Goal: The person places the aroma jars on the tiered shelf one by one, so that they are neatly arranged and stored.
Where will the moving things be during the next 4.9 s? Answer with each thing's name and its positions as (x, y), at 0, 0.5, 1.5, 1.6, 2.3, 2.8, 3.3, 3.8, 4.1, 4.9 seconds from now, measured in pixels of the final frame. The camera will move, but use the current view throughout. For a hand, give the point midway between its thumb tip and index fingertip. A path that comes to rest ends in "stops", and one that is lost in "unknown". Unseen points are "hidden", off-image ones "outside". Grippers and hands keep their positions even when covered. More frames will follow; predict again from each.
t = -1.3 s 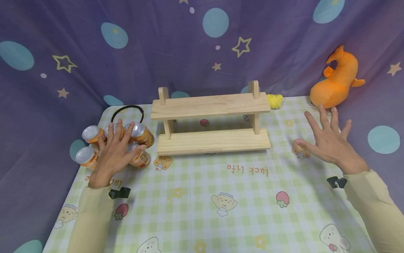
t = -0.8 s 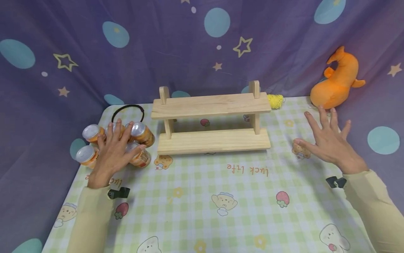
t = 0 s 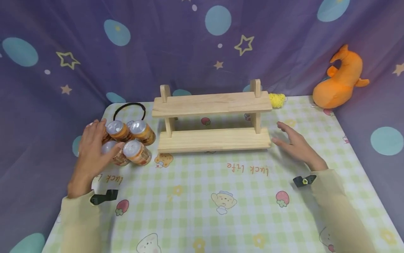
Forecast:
orange aroma jar with silver lid: (92, 154) (92, 154) (92, 154) (92, 154) (93, 154) (93, 153) (93, 154) (91, 154) (87, 155) (76, 149)
left hand: (110, 131) (82, 134) (76, 151) (77, 152) (84, 150) (85, 150) (85, 150) (82, 151) (77, 151) (63, 144)
right hand: (271, 130) (262, 132) stops

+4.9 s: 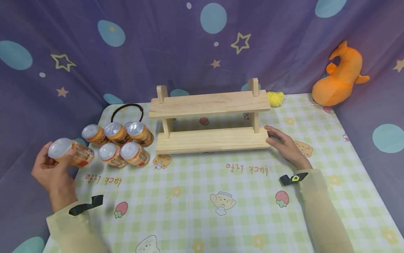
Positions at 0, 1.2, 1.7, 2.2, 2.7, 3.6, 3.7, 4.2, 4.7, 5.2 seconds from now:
orange aroma jar with silver lid: (71, 153) (91, 137) (105, 130) (115, 126) (126, 120) (153, 113) (155, 112) (171, 109) (183, 110) (192, 107)
left hand: (59, 147) (80, 129) (94, 122) (105, 119) (118, 112) (146, 104) (149, 104) (164, 101) (178, 101) (187, 98)

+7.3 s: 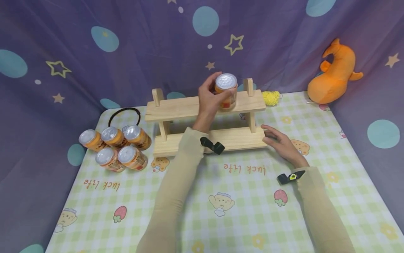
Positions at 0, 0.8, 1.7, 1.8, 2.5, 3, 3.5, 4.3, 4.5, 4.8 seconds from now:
left hand: (223, 81) (227, 81) (227, 81) (227, 82) (213, 85) (203, 89) (196, 94) (180, 104) (174, 107) (168, 109)

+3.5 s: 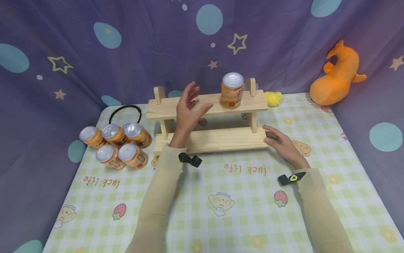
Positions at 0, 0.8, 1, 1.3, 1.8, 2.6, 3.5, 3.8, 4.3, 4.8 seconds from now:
left hand: (198, 93) (182, 103) (176, 106) (170, 108) (156, 113) (137, 123) (99, 135) (93, 138) (90, 146) (99, 151)

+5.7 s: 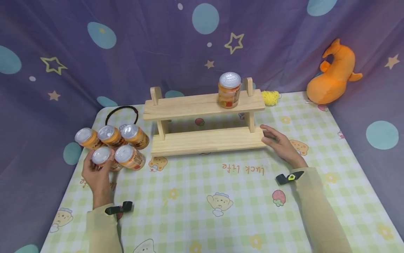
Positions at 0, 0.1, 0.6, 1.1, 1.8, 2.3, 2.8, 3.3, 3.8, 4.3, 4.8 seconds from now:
orange aroma jar with silver lid: (106, 159) (106, 159) (104, 161) (99, 160) (94, 156) (94, 151) (101, 142) (113, 134) (124, 128) (138, 121) (152, 114)
left hand: (100, 152) (99, 153) (95, 154) (89, 154) (84, 149) (83, 143) (90, 135) (102, 128) (116, 120) (130, 112) (144, 103)

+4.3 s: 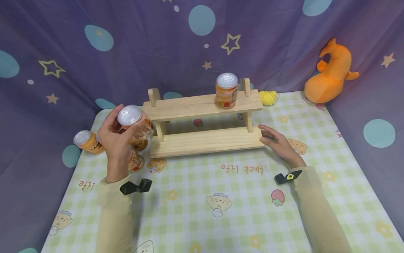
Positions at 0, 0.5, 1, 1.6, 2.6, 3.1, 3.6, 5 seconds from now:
orange aroma jar with silver lid: (135, 122) (149, 115) (162, 110) (172, 102) (192, 96) (197, 95) stops
left hand: (128, 113) (141, 104) (155, 100) (167, 93) (188, 85) (192, 84) (193, 84) (174, 88)

